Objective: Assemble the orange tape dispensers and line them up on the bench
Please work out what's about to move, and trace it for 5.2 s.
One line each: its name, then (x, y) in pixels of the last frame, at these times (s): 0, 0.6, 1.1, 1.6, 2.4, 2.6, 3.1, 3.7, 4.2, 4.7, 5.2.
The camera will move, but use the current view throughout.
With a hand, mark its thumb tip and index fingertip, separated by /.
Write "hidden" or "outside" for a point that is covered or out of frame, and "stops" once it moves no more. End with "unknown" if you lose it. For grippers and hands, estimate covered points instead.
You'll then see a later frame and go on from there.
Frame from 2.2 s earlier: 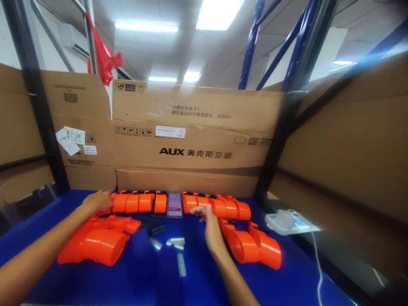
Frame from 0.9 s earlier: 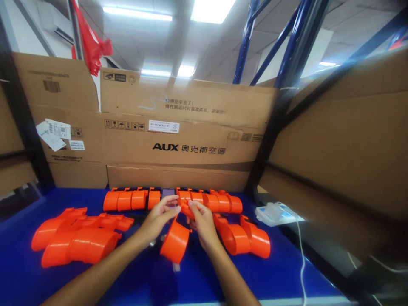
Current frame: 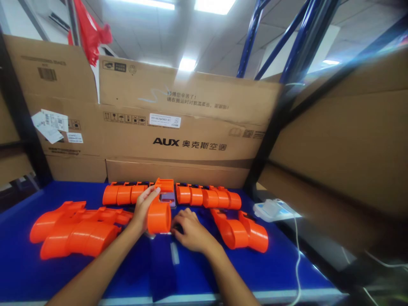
orange tape dispenser body: (160, 211) (163, 217) (163, 218) (165, 220) (170, 229) (169, 229) (169, 231) (172, 227) (172, 230) (157, 213) (153, 207)
small metal blade: hidden hidden hidden (186, 201) (192, 195) (192, 194) (190, 197) (185, 194) (179, 195) (163, 182) (157, 178)
left hand: (160, 189)/(161, 189) (165, 193)/(165, 191) (165, 194)/(165, 192) (167, 196)/(167, 192) (171, 200)/(171, 197) (171, 200)/(172, 197) (172, 201)/(174, 199) (173, 200)/(172, 197) (174, 202)/(173, 201) (159, 188)/(161, 190) (152, 184)/(154, 186)
right hand: (174, 230)/(173, 228) (177, 219)/(177, 221) (179, 222)/(173, 222) (190, 202)/(187, 195) (195, 197)/(195, 192) (195, 197)/(195, 192) (193, 199)/(192, 194) (194, 198)/(193, 194) (189, 202)/(186, 200) (178, 209)/(174, 202) (165, 224)/(158, 219)

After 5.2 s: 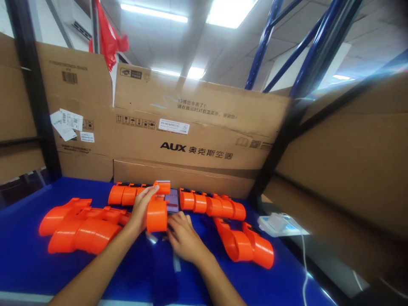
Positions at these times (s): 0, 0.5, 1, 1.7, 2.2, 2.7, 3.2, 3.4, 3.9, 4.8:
orange tape dispenser body: (157, 210) (166, 220) (174, 234) (173, 238) stops
small metal blade: (163, 182) (171, 187) (177, 197) hidden hidden hidden hidden hidden hidden hidden
black plastic blade cover: hidden hidden (186, 202) (181, 204) (175, 202) stops
left hand: (159, 187)/(160, 189) (168, 193)/(168, 192) (178, 206)/(176, 199) stops
right hand: (169, 229)/(162, 223) (178, 216)/(177, 212) (193, 207)/(194, 200) (188, 210)/(186, 200) (201, 213)/(200, 219) (199, 211)/(195, 217) (193, 226)/(190, 220) (192, 224)/(189, 218) (194, 219)/(189, 215) (190, 209)/(196, 211)

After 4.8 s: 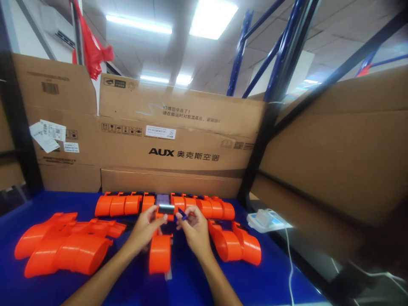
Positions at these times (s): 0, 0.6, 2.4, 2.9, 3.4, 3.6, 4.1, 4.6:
orange tape dispenser body: (161, 246) (160, 251) (159, 254) (150, 228) (168, 257) (167, 249) (167, 234) (176, 229)
dark blue plastic piece: (183, 215) (177, 220) (172, 216) (143, 196) (167, 216) (164, 212) (158, 203) (162, 209)
left hand: (168, 214)/(166, 207) (171, 218)/(169, 212) (170, 215)/(172, 210) (143, 196)/(153, 197) (163, 215)/(169, 214) (164, 213)/(167, 211) (157, 205)/(159, 202) (161, 211)/(160, 200)
right hand: (178, 214)/(184, 215) (174, 220)/(182, 227) (182, 209)/(177, 211) (161, 246)/(159, 243) (185, 216)/(185, 214) (186, 213)/(188, 211) (175, 215)/(173, 209) (178, 217)/(179, 205)

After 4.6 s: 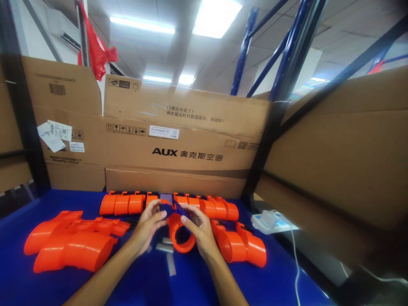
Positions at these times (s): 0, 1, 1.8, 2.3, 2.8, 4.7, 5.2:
orange tape dispenser body: (179, 229) (172, 231) (162, 213) (179, 216) (170, 213) (90, 205) (90, 205)
orange tape dispenser body: (47, 233) (47, 233) (47, 233) (47, 233) (47, 233) hidden (137, 226)
dark blue plastic piece: (182, 212) (179, 218) (175, 219) (190, 211) (185, 198) hidden hidden
left hand: (165, 211)/(164, 200) (164, 214)/(162, 199) (167, 213)/(161, 201) (173, 224)/(170, 197) (170, 218)/(168, 200) unknown
right hand: (182, 217)/(183, 205) (174, 226)/(176, 209) (174, 227)/(176, 205) (185, 217)/(189, 200) (196, 212)/(185, 201) (200, 209)/(187, 210) (174, 224)/(172, 225)

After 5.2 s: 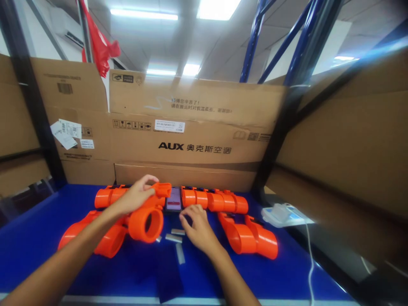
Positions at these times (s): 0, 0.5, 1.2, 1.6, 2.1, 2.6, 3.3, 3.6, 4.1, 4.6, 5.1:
orange tape dispenser body: (147, 218) (160, 217) (167, 220) (166, 220) (169, 220) (172, 219) (173, 225) (174, 225) (151, 205) (159, 212) (172, 225)
small metal blade: (178, 232) (183, 213) (190, 189) (191, 191) (189, 192) (185, 189) (179, 193) (179, 193) (157, 177) (167, 182) (174, 190)
left hand: (158, 192)/(161, 182) (166, 194)/(172, 191) (172, 195)/(172, 188) (171, 194)/(171, 188) (171, 194)/(170, 189) (171, 194)/(168, 187) (174, 198)/(173, 192) (175, 198)/(173, 191) (152, 181)/(153, 182) (161, 187)/(161, 183) (175, 198)/(173, 190)
right hand: (182, 216)/(180, 218) (183, 226)/(181, 229) (194, 187)/(193, 188) (195, 192)/(194, 192) (193, 194)/(190, 194) (196, 192)/(194, 189) (189, 199)/(186, 199) (188, 199)/(184, 197) (174, 220)/(165, 214) (176, 221)/(174, 218) (188, 200)/(188, 190)

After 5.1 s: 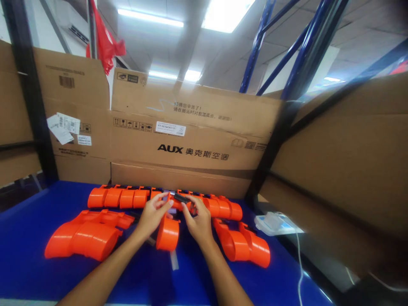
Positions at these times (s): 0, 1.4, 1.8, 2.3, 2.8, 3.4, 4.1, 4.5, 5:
black plastic blade cover: (181, 199) (170, 196) stops
right hand: (184, 204)/(185, 194) (187, 220)/(185, 216) (179, 223)/(184, 218) (180, 208)/(185, 202) (183, 204)/(185, 206) (179, 208)/(184, 209) (179, 210)/(183, 213) (181, 210)/(182, 211) (182, 209)/(181, 207)

